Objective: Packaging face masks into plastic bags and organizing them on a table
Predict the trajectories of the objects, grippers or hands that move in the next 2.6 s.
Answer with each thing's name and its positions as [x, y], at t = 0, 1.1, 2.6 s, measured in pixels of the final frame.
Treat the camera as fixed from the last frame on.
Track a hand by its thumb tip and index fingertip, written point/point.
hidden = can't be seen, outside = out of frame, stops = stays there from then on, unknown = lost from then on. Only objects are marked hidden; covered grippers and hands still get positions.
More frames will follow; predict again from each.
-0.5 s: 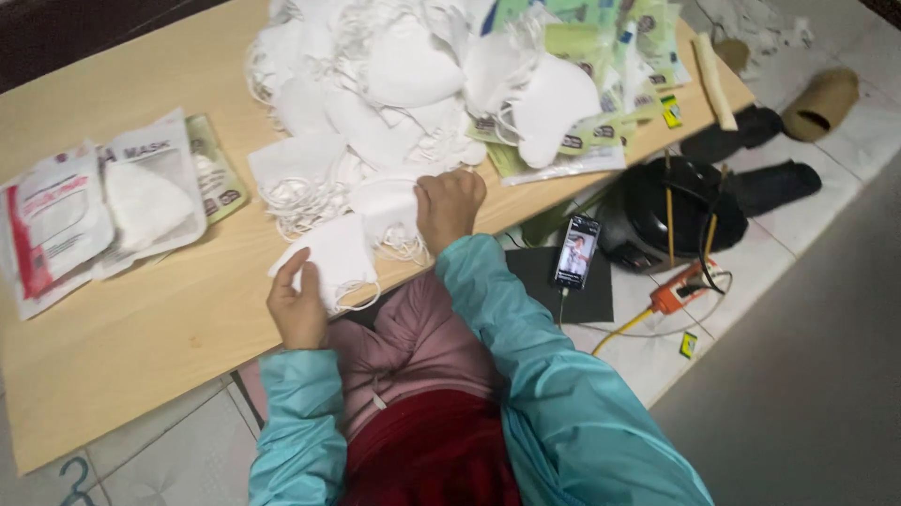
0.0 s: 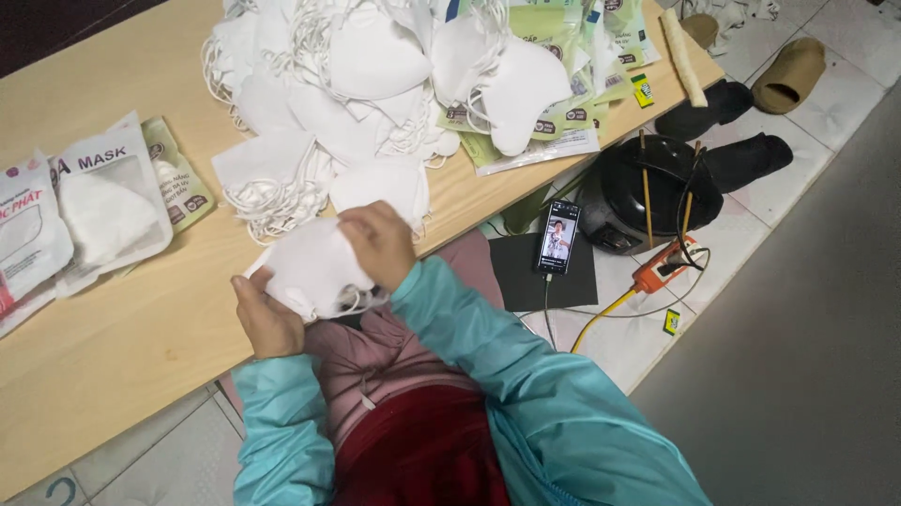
stack of white face masks: [298, 281] [314, 276] [316, 280]
white face mask: [380, 188] [369, 187] [322, 272]
left hand: [234, 283]/[273, 266] [280, 274]/[276, 262] [276, 270]/[278, 260]
right hand: [342, 224]/[340, 214] [399, 185]/[400, 178] [385, 202]/[383, 191]

